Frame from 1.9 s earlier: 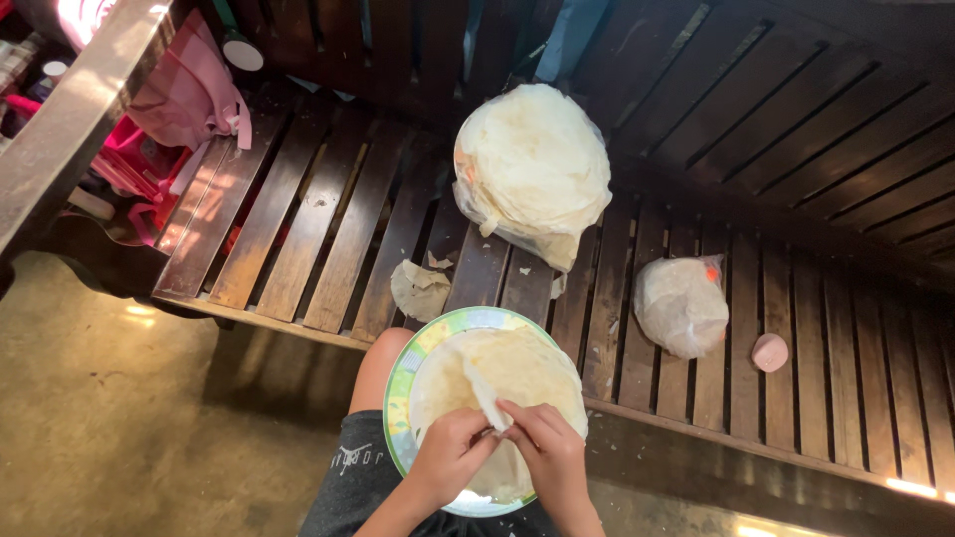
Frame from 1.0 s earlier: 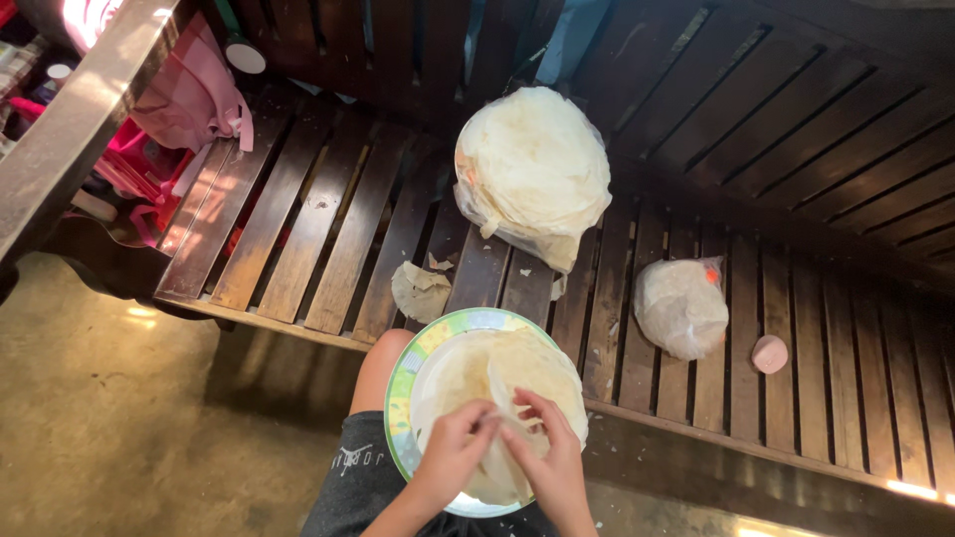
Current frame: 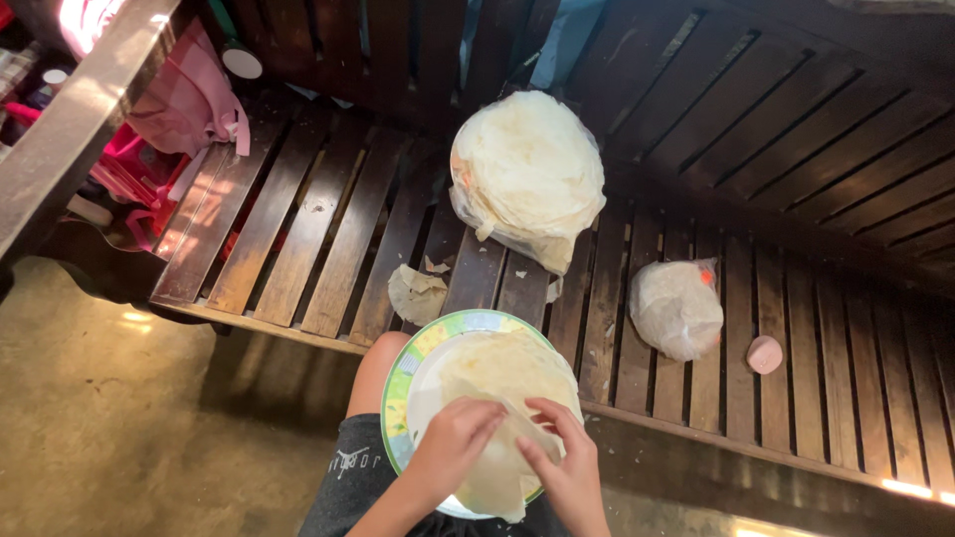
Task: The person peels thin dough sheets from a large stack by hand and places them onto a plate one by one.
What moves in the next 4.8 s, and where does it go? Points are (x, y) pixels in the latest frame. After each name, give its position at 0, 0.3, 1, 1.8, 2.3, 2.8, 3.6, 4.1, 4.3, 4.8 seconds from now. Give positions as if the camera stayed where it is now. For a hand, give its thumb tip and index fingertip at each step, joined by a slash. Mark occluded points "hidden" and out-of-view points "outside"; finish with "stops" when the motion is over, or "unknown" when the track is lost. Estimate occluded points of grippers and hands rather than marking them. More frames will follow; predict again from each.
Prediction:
thin round dough sheet: (500, 455) (504, 445) (503, 440) (515, 440) (516, 442) (519, 445) (507, 401) (496, 423) (495, 433) (504, 457)
left hand: (497, 421)/(498, 412) (466, 410)/(473, 395) (470, 391)/(474, 374) (528, 454)/(515, 419) (490, 415)/(495, 403) (514, 430)/(513, 421) (443, 382)/(451, 388) (466, 411)/(482, 403) (483, 425)/(498, 416) (501, 477)/(501, 441)
right hand: (524, 434)/(531, 411) (546, 423)/(542, 403) (558, 419)/(554, 408) (537, 437)/(528, 421) (554, 419)/(551, 414) (516, 438)/(524, 415) (587, 397)/(574, 408) (547, 447)/(536, 419) (511, 437)/(499, 418) (500, 453)/(513, 440)

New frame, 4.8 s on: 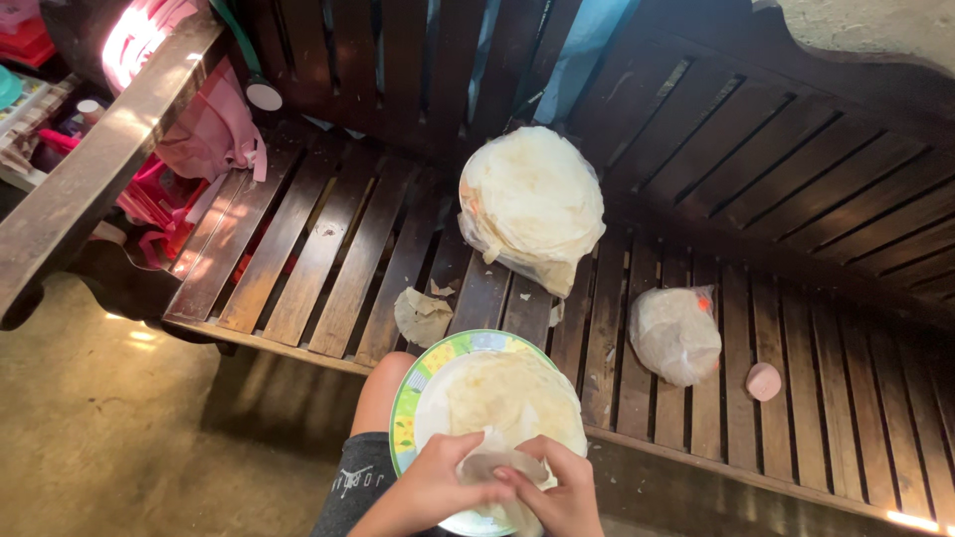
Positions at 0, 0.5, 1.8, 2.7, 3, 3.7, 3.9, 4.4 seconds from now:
thin round dough sheet: (504, 474) (508, 464) (483, 432) (514, 484) (590, 351) (528, 194) stops
thin round dough sheet: (512, 400) (512, 400) (512, 400) (512, 400) (512, 400) (528, 426) (522, 417) (495, 429)
left hand: (502, 492)/(502, 457) (476, 451)/(482, 429) (406, 382)/(413, 378) (524, 462)/(536, 454) (589, 337)/(603, 302) (524, 332)/(520, 329) (517, 438)/(518, 433) (488, 448)/(493, 445)
right hand: (500, 472)/(514, 459) (540, 437)/(539, 434) (596, 437)/(594, 441) (516, 444)/(514, 403) (644, 429)/(650, 412) (589, 455)/(578, 450) (566, 461)/(561, 443) (539, 450)/(545, 423)

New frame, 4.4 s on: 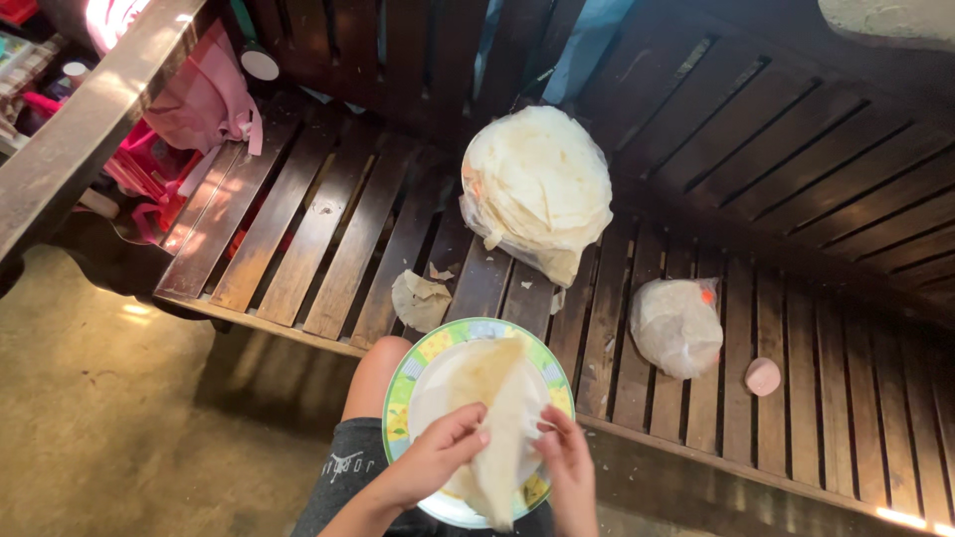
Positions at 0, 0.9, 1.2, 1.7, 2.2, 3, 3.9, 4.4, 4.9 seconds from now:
thin round dough sheet: (497, 425) (504, 397) (492, 399) (485, 395) (487, 390) (485, 394) (493, 407) (517, 414) (517, 426)
left hand: (487, 435)/(492, 432) (517, 444)/(514, 438) (495, 423)/(492, 413) (499, 436)/(501, 431) (494, 429)/(497, 423) (499, 440)/(499, 446) (512, 431)/(506, 406) (476, 420)/(481, 407) (508, 432)/(515, 403)
right hand: (538, 438)/(545, 411) (544, 442)/(549, 415) (501, 456)/(505, 426) (502, 453)/(513, 422) (512, 454)/(515, 435) (508, 442)/(514, 425) (525, 440)/(528, 424) (581, 414)/(579, 411) (517, 456)/(530, 409)

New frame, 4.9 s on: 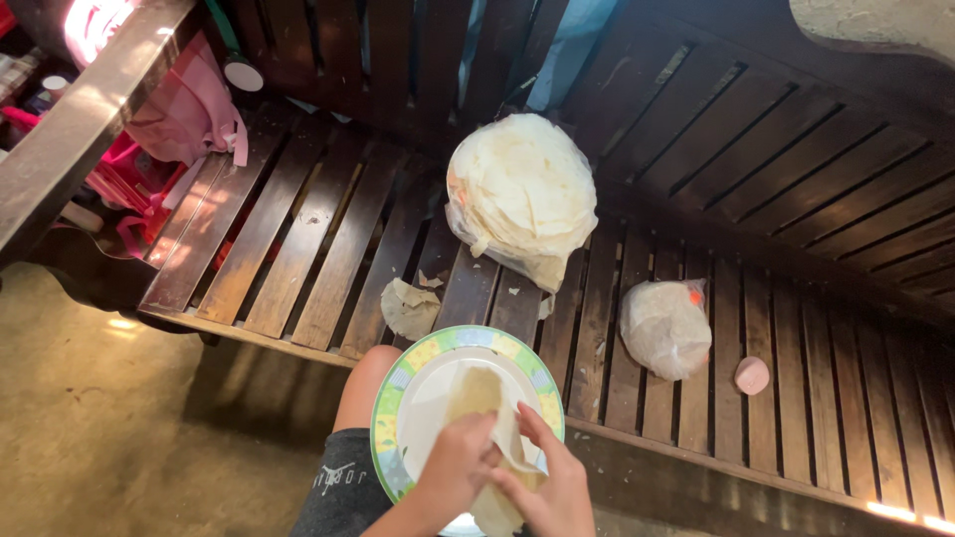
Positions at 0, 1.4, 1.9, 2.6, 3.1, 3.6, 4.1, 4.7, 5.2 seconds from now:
thin round dough sheet: (492, 440) (485, 460) (470, 448) (479, 482) (483, 459) (479, 485) (483, 472) (492, 469) (480, 466)
left hand: (496, 443)/(502, 414) (428, 425)/(438, 398) (463, 460)/(490, 431) (496, 452)/(482, 419) (453, 422)/(471, 397) (455, 416)/(455, 406) (463, 412)/(477, 388) (453, 410)/(462, 393) (486, 397)/(488, 394)
right hand: (506, 467)/(518, 419) (580, 405)/(569, 414) (530, 448)/(556, 389) (519, 447)/(514, 433) (548, 416)/(537, 414) (574, 382)/(577, 374) (555, 409)/(550, 404) (540, 399)/(547, 396) (540, 408)/(542, 405)

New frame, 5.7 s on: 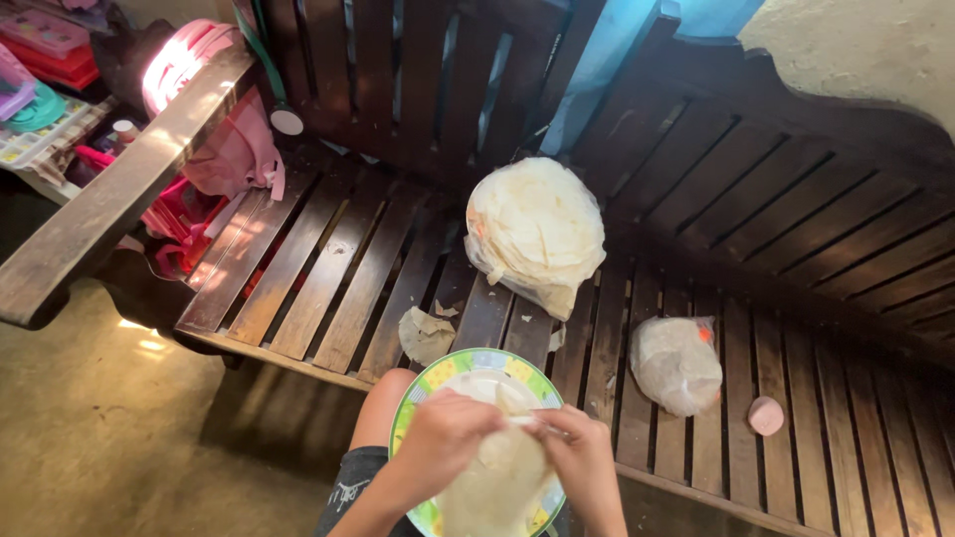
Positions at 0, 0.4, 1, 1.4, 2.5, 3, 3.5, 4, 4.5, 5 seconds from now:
thin round dough sheet: (497, 470) (571, 435) (501, 467) (514, 504) (495, 480) stops
thin round dough sheet: hidden (443, 400) (461, 414) (480, 446) (480, 436) (485, 457) (511, 466) (508, 467) (507, 438) (491, 424)
left hand: (493, 437)/(500, 433) (421, 397)/(417, 399) (438, 394)/(435, 412) (417, 432)/(417, 421) (491, 450)/(483, 432) (491, 482)/(493, 476) (489, 494)/(493, 485) (498, 504)/(500, 494) (493, 441)/(498, 434) (477, 432)/(487, 416)
right hand: (531, 434)/(531, 426) (620, 412)/(603, 409) (541, 413)/(542, 392) (569, 427)/(528, 427) (526, 442)/(523, 426) (562, 509)/(549, 493) (499, 518)/(513, 468) (508, 505)/(516, 465) (506, 518)/(527, 471) (525, 503)/(532, 487)

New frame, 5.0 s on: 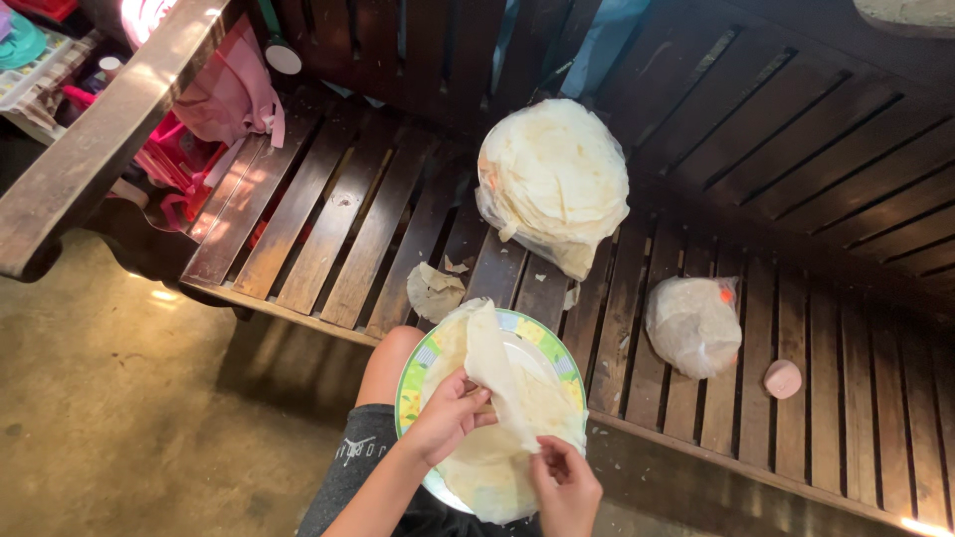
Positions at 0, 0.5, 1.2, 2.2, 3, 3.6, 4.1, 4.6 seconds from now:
thin round dough sheet: (500, 380) (512, 392) (508, 409) (506, 419) (516, 429) (516, 440) (515, 437) (525, 419)
left hand: (486, 389)/(496, 373) (517, 480)/(527, 452) (542, 500)/(534, 479) (548, 410)/(547, 402) (517, 381)/(514, 375) (514, 404)/(510, 396) (511, 415)/(521, 392) (515, 414)/(507, 406)
right hand: (533, 457)/(541, 442) (597, 438)/(588, 423) (580, 430)/(577, 414) (567, 435)/(567, 419) (581, 421)/(578, 409) (576, 407)/(564, 402) (552, 432)/(555, 410) (582, 400)/(571, 393)

